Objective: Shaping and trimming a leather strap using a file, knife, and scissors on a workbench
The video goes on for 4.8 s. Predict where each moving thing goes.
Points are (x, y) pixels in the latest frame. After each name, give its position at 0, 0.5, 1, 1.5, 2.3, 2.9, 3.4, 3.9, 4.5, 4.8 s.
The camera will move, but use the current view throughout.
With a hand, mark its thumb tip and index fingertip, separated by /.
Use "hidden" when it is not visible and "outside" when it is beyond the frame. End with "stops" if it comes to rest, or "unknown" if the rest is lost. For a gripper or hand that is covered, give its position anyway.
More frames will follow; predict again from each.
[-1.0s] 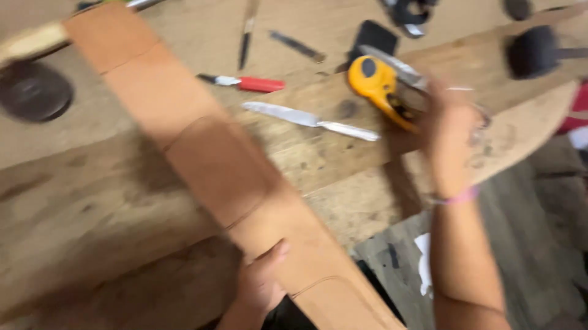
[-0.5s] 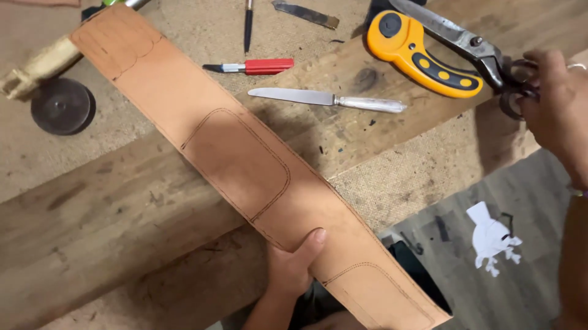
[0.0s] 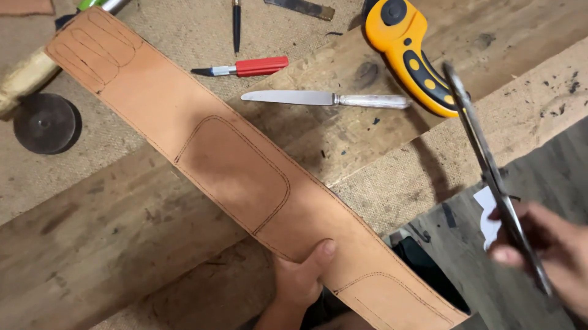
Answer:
large dark metal scissors: (496, 183) (411, 245) (412, 247) (413, 247) (408, 240) (399, 236) (400, 236) (393, 234) (419, 189) (460, 186)
left hand: (330, 244)/(301, 207) (333, 237)/(309, 207) (335, 232)/(308, 202) (336, 232)/(308, 202) (336, 235)/(310, 202) (335, 234)/(312, 203) (337, 234)/(310, 204) (336, 239)/(314, 209) (337, 240)/(309, 208) (330, 236)/(303, 205)
right hand: (493, 260)/(492, 221) (474, 321)/(424, 260) (465, 316)/(423, 281) (447, 327)/(423, 280) (461, 310)/(417, 252) (415, 299)/(427, 279) (422, 299)/(414, 280) (431, 296)/(392, 255) (422, 270)/(415, 249) (447, 267)/(431, 235)

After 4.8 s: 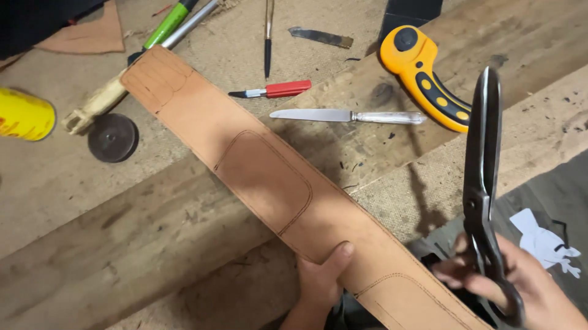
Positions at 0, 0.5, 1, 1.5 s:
tan leather strap: (276, 195) (294, 200) (205, 158) (212, 136)
large dark metal scissors: (480, 202) (511, 243) (485, 231) (405, 184)
left hand: (347, 246)/(323, 216) (327, 241)/(315, 218) (174, 156)/(129, 82) (174, 110)/(169, 102)
right hand: (468, 283)/(452, 250) (468, 274)/(460, 263) (404, 302)/(426, 267) (345, 258)/(361, 226)

